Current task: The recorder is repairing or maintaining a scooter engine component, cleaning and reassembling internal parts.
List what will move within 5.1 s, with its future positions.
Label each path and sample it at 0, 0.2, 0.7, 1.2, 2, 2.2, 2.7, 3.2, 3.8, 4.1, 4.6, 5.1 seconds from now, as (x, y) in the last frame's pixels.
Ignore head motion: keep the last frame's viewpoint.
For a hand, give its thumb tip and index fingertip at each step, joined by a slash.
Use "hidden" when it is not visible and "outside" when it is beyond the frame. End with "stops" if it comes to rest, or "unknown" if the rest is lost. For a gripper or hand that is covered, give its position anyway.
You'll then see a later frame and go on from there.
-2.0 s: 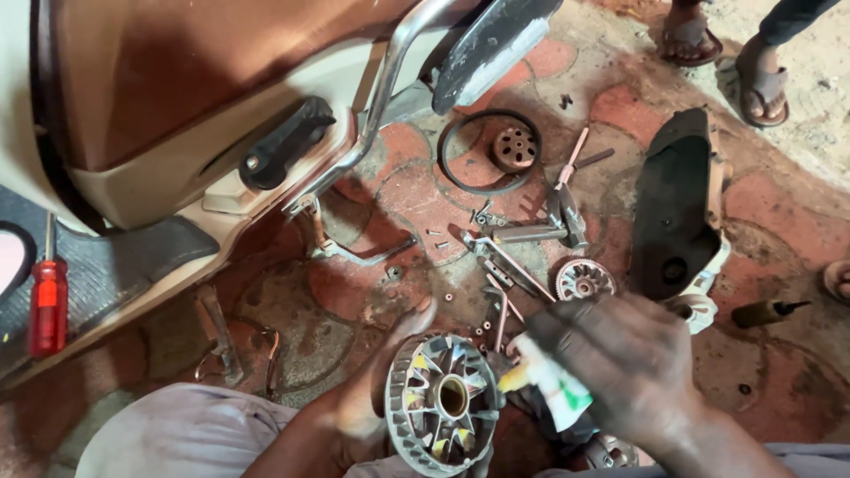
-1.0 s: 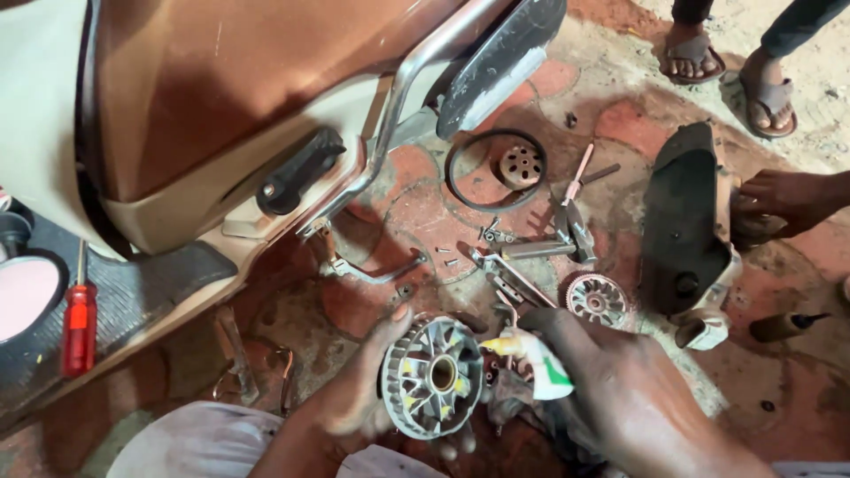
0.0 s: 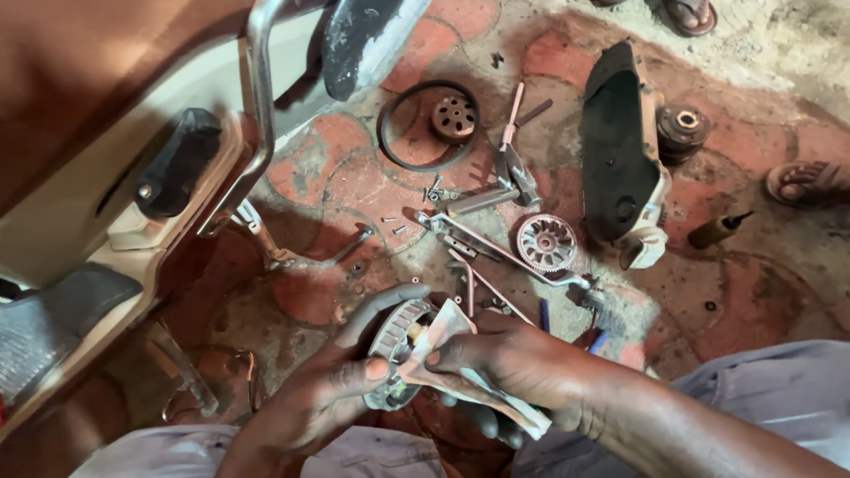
round metal variator pulley: (398, 351) (400, 348) (394, 338) (388, 350) (387, 355) (373, 337) (377, 342) (383, 355) (329, 331) (313, 336) (291, 344) (338, 348)
white and green grease sachet: (458, 368) (460, 365) (460, 402) (440, 404) (458, 412) (458, 424) (422, 430) (437, 384) (453, 432) (452, 404) (447, 396) (463, 361)
left hand: (379, 366)/(413, 295) (379, 359)/(415, 291) (354, 341)/(406, 276) (351, 355)/(410, 294) (353, 333)/(422, 302) (321, 296)/(398, 295) (324, 310)/(380, 269) (358, 327)/(418, 310) (252, 292)/(316, 265) (236, 314)/(321, 260) (226, 340)/(298, 261) (304, 332)/(344, 274)
right hand: (440, 353)/(426, 356) (445, 350)/(430, 358) (433, 365)/(429, 372) (415, 387)/(441, 412) (419, 386)/(441, 406) (417, 404)/(410, 408) (396, 410)/(390, 403) (416, 360)/(405, 364) (421, 418)/(423, 419) (426, 398)/(421, 400) (436, 429)/(424, 401) (478, 361)/(453, 315)

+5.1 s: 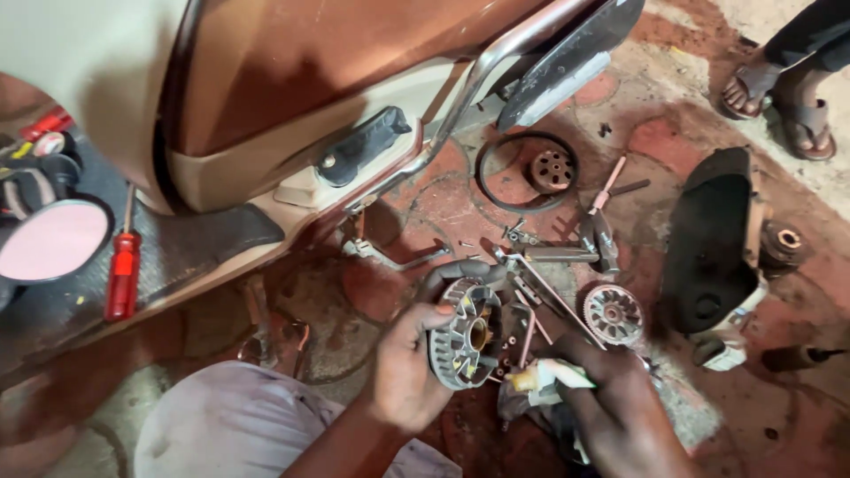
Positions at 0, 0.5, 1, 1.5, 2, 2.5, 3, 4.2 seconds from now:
round metal variator pulley: (464, 333) (470, 345) (483, 345) (478, 348) (436, 315) (411, 303) (391, 292) (398, 290)
white and green grease sachet: (549, 381) (515, 385) (489, 388) (522, 387) (581, 351) hidden hidden (377, 350)
left hand: (441, 310)/(481, 270) (451, 323)/(489, 286) (463, 325)/(499, 284) (459, 325)/(506, 289) (394, 275)/(457, 247) (362, 255)/(432, 248) (339, 254)/(405, 232) (369, 257)/(402, 239)
right hand: (564, 386)/(549, 337) (543, 394)/(537, 358) (523, 399)/(527, 367) (556, 400)/(542, 365) (578, 351)/(563, 336) (459, 343)/(470, 313) (519, 407)/(526, 393) (500, 322)/(492, 295)

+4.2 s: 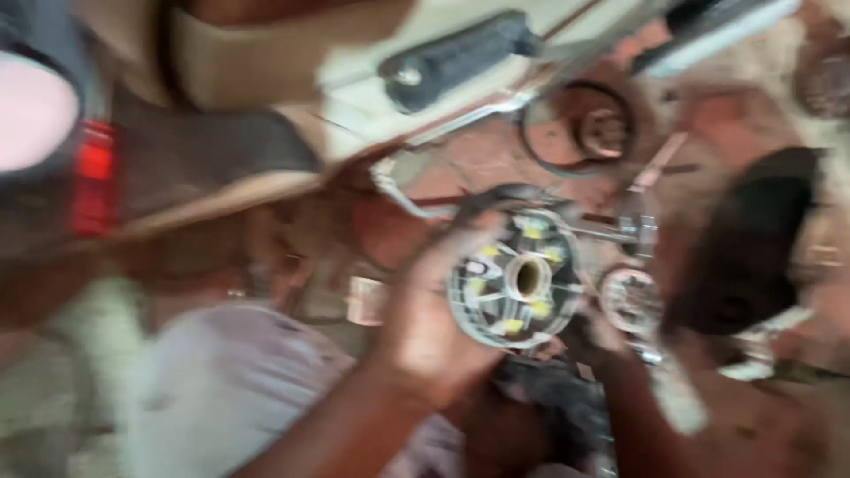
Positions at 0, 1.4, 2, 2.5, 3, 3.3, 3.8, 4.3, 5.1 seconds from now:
round metal variator pulley: (515, 278) (500, 278) (493, 275) (496, 274) (496, 280) (475, 281) (583, 341) (550, 392) (525, 289)
handful of small roller weights: hidden hidden hidden hidden hidden (631, 357) (626, 436) outside (646, 349)
left hand: (479, 224)/(533, 210) (471, 221)/(513, 199) (469, 218)/(507, 199) (476, 218)/(517, 206) (469, 222)/(508, 211) (443, 235)/(472, 226) (545, 302)/(553, 275) (522, 350)/(550, 346) (504, 238)/(527, 235)
right hand: (525, 305)/(516, 273) (521, 294)/(516, 280) (571, 263)/(552, 255) (552, 275)/(535, 271) (534, 310)/(528, 313) (680, 324)/(664, 346) (672, 423)/(647, 417) (618, 471)/(590, 457) (668, 315)/(632, 312)

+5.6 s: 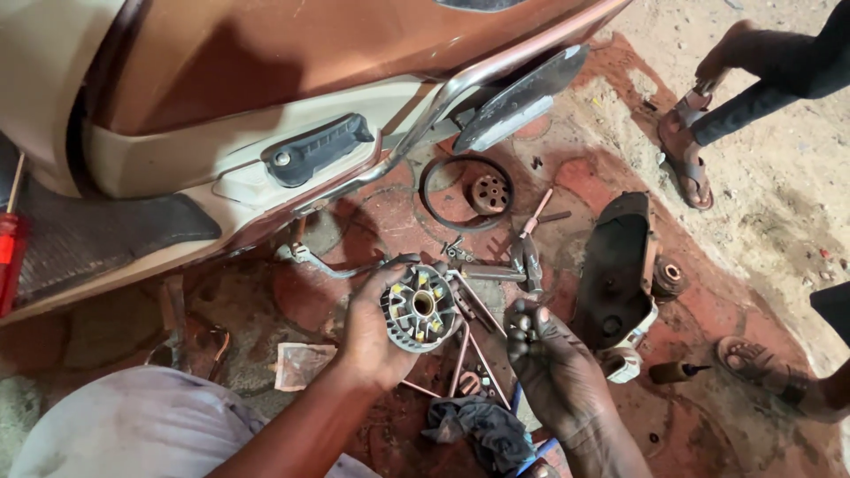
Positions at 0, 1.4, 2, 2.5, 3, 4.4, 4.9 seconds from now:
round metal variator pulley: (420, 308) (422, 309) (426, 312) (403, 279) (432, 312) (437, 337) (434, 319)
handful of small roller weights: (527, 328) hidden hidden (523, 332) (501, 348) (488, 384) (494, 375)
left hand: (399, 266)/(427, 264) (403, 277)/(427, 260) (397, 274)/(428, 268) (372, 243)/(408, 248) (409, 266)/(448, 277) (439, 299)/(462, 293) (415, 294)/(452, 286)
right hand: (547, 312)/(526, 308) (449, 359)/(452, 319) (437, 369)/(444, 335) (531, 330)/(518, 309) (523, 328)/(514, 333) (453, 374)/(448, 353) (444, 376)/(452, 330)

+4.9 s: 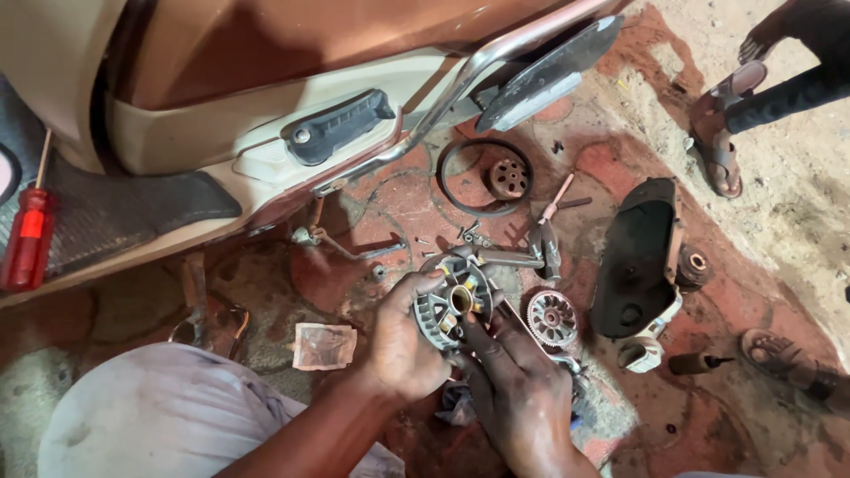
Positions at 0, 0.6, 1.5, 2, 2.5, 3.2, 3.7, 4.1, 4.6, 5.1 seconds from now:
round metal variator pulley: (452, 304) (462, 305) (424, 277) (444, 293) (457, 307) (459, 335) (457, 346) (452, 344) (457, 334) (456, 333)
handful of small roller weights: (513, 362) (521, 352) (528, 342) (547, 337) (514, 346) (516, 347) (477, 364) (469, 363) (476, 359) (476, 350)
left hand: (433, 278)/(471, 271) (464, 307)/(480, 249) (407, 243)/(439, 254) (424, 253)/(462, 269) (460, 283)/(473, 274) (466, 284)/(485, 308) (463, 275)/(489, 330) (464, 278)/(485, 321) (458, 273)/(484, 320) (473, 284)/(481, 282)
right hand: (461, 362)/(470, 316) (474, 345)/(478, 335) (542, 336)/(523, 308) (569, 312)/(550, 317) (525, 341)/(516, 322) (505, 356)/(503, 333) (484, 385)/(480, 354) (484, 382)/(478, 362) (484, 371)/(491, 357) (483, 370)/(488, 348)

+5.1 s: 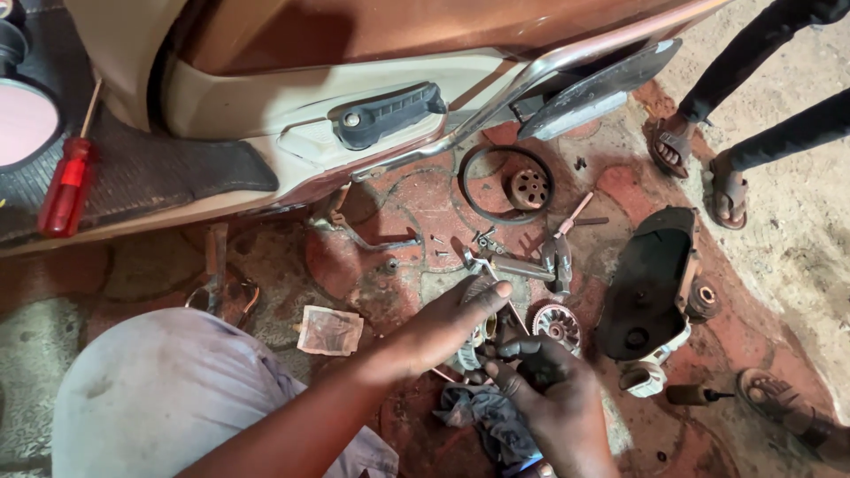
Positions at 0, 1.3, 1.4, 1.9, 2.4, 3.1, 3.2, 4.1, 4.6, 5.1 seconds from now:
round metal variator pulley: (475, 332) (484, 327) (482, 323) (488, 324) (485, 322) (469, 280) (467, 272) (483, 311) stops
handful of small roller weights: (491, 352) hidden hidden hidden hidden (546, 341) (551, 323) (487, 343) (490, 335) hidden
left hand: (501, 285)/(502, 285) (489, 272)/(498, 266) (490, 273)/(498, 266) (509, 284)/(515, 283) (510, 286)/(512, 283) (466, 242)/(493, 268) (455, 226)/(492, 260) (481, 275)/(510, 265) (483, 283)/(508, 271) (485, 286)/(503, 266)
right hand: (497, 373)/(503, 351) (500, 348)/(509, 341) (497, 352)/(506, 348) (498, 351)/(505, 345) (496, 354)/(499, 347) (560, 353)/(546, 320) (566, 338)/(556, 313) (498, 354)/(504, 336) (497, 346)/(513, 332) (487, 349)/(495, 339)

